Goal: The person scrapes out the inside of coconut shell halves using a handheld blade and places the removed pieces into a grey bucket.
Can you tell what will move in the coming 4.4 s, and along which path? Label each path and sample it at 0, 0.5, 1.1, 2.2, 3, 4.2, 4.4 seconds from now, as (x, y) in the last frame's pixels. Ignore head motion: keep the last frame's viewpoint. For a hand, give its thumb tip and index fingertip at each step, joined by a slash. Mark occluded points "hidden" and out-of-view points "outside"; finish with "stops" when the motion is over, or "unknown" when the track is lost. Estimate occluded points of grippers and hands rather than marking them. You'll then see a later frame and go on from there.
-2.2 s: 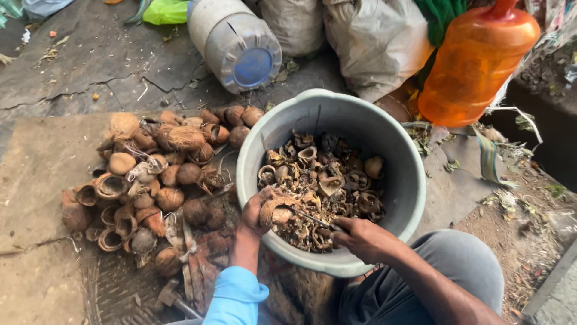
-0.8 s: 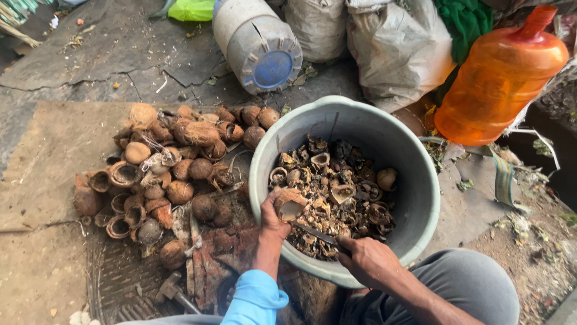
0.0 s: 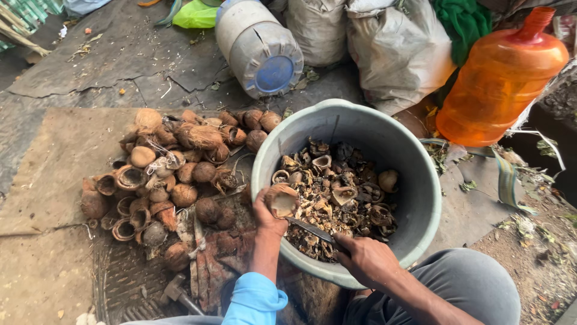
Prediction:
metal knife with dark handle: (316, 232) (323, 235) (319, 232) (325, 218) (342, 197) (326, 198) (322, 198)
brown coconut shell half: (281, 200) (290, 197) (277, 192) (292, 193) (291, 203) (310, 236) (309, 236)
left hand: (264, 188)/(274, 183) (271, 188)/(278, 184) (255, 190)/(267, 179) (275, 192)/(287, 177) (275, 192)/(294, 186) (300, 215)/(330, 223) (301, 212)/(331, 224)
right hand: (335, 255)/(335, 241) (334, 255)/(336, 246) (330, 251)/(332, 237) (338, 235)/(334, 241) (342, 229)/(350, 213) (340, 238)/(339, 213) (339, 240)/(336, 216)

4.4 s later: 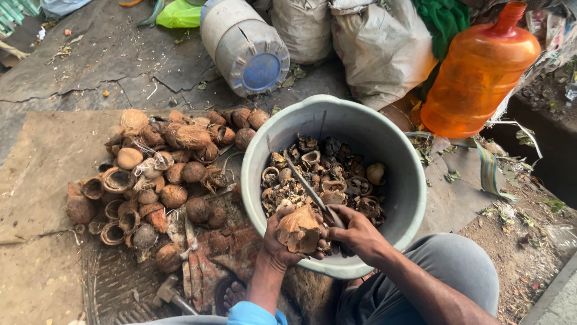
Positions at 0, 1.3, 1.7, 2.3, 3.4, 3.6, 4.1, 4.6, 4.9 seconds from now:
metal knife with dark handle: (312, 192) (336, 178) (333, 189) (336, 178) (305, 208) (303, 211) (302, 228) stops
brown coconut shell half: (299, 229) (308, 225) (309, 227) (310, 221) (276, 201) (262, 188) (260, 191) (260, 191) (265, 194)
left hand: (291, 206)/(320, 217) (298, 204)/(323, 208) (299, 209)/(321, 209) (293, 201)/(321, 205) (254, 191)/(270, 183) (241, 176)/(256, 170) (242, 176)/(257, 170) (242, 177)/(256, 172) (250, 180)/(261, 174)
right hand: (329, 233)/(326, 210) (345, 219)/(351, 194) (334, 227)/(342, 206) (333, 221)/(347, 197) (315, 236)/(319, 215) (323, 243)/(323, 218) (324, 255)/(317, 227) stops

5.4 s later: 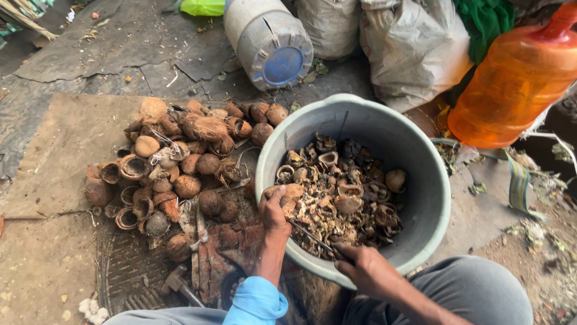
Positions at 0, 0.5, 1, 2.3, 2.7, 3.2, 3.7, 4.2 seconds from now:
metal knife with dark handle: (321, 243) (323, 240) (322, 235) (316, 239) (317, 237) (320, 226) (320, 233) (320, 232)
left hand: (282, 189)/(279, 182) (271, 185)/(282, 181) (259, 188)/(275, 179) (264, 191)/(276, 181) (268, 187)/(272, 179) (274, 190)/(274, 184) (262, 189)/(275, 180) (260, 190)/(272, 181)

